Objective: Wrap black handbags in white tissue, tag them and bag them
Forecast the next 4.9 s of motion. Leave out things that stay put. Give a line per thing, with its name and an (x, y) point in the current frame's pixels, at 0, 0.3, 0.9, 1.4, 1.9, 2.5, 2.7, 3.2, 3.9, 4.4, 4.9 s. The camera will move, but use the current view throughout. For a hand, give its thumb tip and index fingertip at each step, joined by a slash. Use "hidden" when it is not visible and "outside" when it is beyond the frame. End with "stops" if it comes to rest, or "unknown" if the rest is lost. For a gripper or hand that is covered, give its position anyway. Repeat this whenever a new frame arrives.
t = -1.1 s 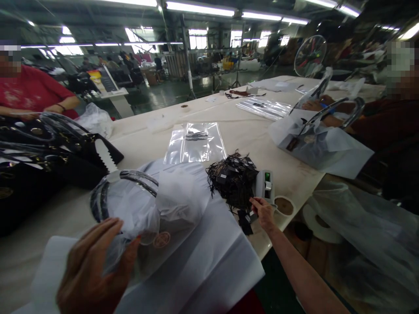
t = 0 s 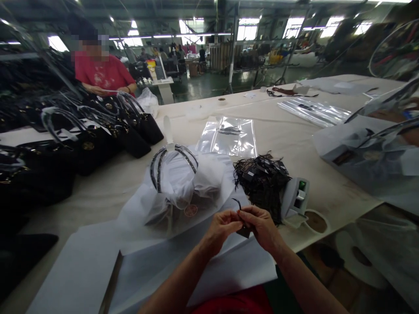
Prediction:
dark hang tag with string: (244, 229) (235, 229) (230, 237) (224, 234) (224, 235) (225, 234) (224, 235) (225, 234) (214, 242) (181, 217) (173, 221)
left hand: (245, 223)/(245, 223) (239, 218)/(239, 222) (231, 230)/(234, 233) (228, 224)/(226, 226) (222, 217)/(224, 228) (223, 216)/(225, 227) (227, 224)/(224, 226) (224, 227)/(221, 230) (167, 204)/(156, 181) (182, 235)/(188, 219) (158, 198)/(167, 196)
right hand: (239, 213)/(240, 215) (237, 213)/(235, 214) (230, 216)/(230, 220) (228, 232)/(226, 235) (228, 235)/(227, 239) (229, 235)/(227, 240) (228, 236)/(226, 240) (228, 235)/(228, 238) (207, 232)/(210, 238) (173, 203)/(177, 205) (163, 201)/(163, 202)

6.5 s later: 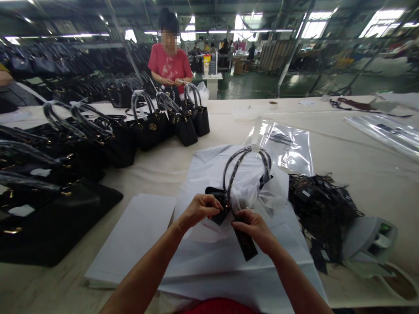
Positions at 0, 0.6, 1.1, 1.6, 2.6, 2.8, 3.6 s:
dark hang tag with string: (245, 242) (245, 247) (241, 231) (234, 208) (231, 204) (231, 204) (215, 237)
left hand: (219, 212)/(217, 211) (220, 212)/(216, 210) (227, 227)/(224, 227) (226, 235)/(225, 231) (229, 224)/(229, 217) (229, 223)/(229, 217) (210, 264)/(214, 258)
right hand: (232, 224)/(234, 219) (236, 229)/(235, 218) (242, 241)/(233, 230) (229, 216)/(230, 210) (227, 221)/(236, 222) (225, 224)/(232, 229) (241, 216)/(241, 217)

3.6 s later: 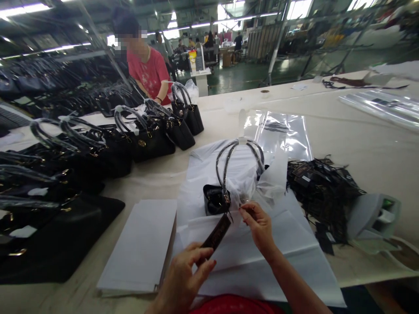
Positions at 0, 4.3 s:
left hand: (214, 262)/(218, 255) (125, 116)/(161, 124)

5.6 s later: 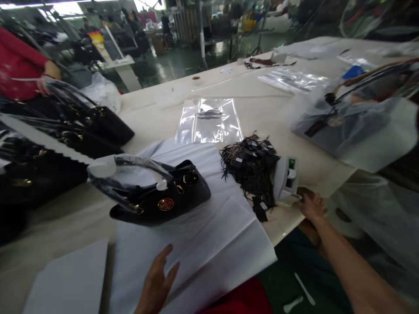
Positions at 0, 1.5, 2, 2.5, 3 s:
black handbag with gold emblem: (162, 197) (162, 197) (158, 191) (135, 209) (140, 238)
white tissue sheet: (196, 240) (184, 199) (192, 203) (191, 208) hidden
left hand: (174, 263)/(170, 248) (141, 211)/(147, 202) (149, 194)/(155, 201) (140, 213)/(150, 216) unknown

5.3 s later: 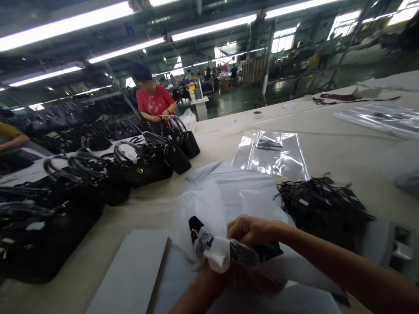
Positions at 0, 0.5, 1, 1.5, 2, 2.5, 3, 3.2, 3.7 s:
black handbag with gold emblem: (230, 255) (229, 263) (232, 263) (232, 254) (222, 244) (225, 246) (232, 252) (235, 253) (234, 245)
white tissue sheet: (213, 227) (222, 247) (223, 249) (228, 258) (229, 242) (233, 245) (224, 247) (225, 250) (222, 241)
piece of clear tape: hidden hidden hidden hidden hidden (411, 308) outside (239, 294) (228, 261)
right hand: (234, 252)/(231, 253) (240, 282)/(241, 265) (242, 267)/(241, 265) (280, 252)/(273, 252) (410, 272)/(409, 280) (410, 299)/(397, 299) outside (242, 305)/(241, 307) (226, 255)/(226, 274)

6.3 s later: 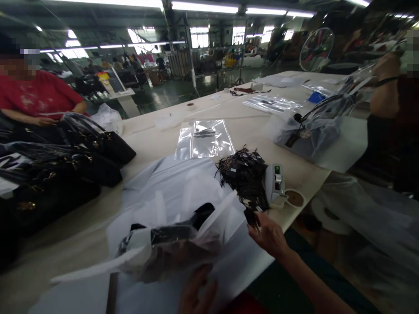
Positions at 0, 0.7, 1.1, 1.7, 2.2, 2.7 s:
dark hang tag with string: (251, 218) (229, 287) (222, 308) outside outside outside
left hand: (213, 278)/(212, 265) (227, 273)/(235, 273) (229, 306)/outside (217, 312)/outside (207, 306)/outside (193, 306)/outside
right hand: (250, 223)/(252, 213) (242, 304)/(239, 282) (216, 286)/(217, 287) (207, 291)/(210, 289) (197, 294)/(202, 293) (189, 296)/(194, 294)

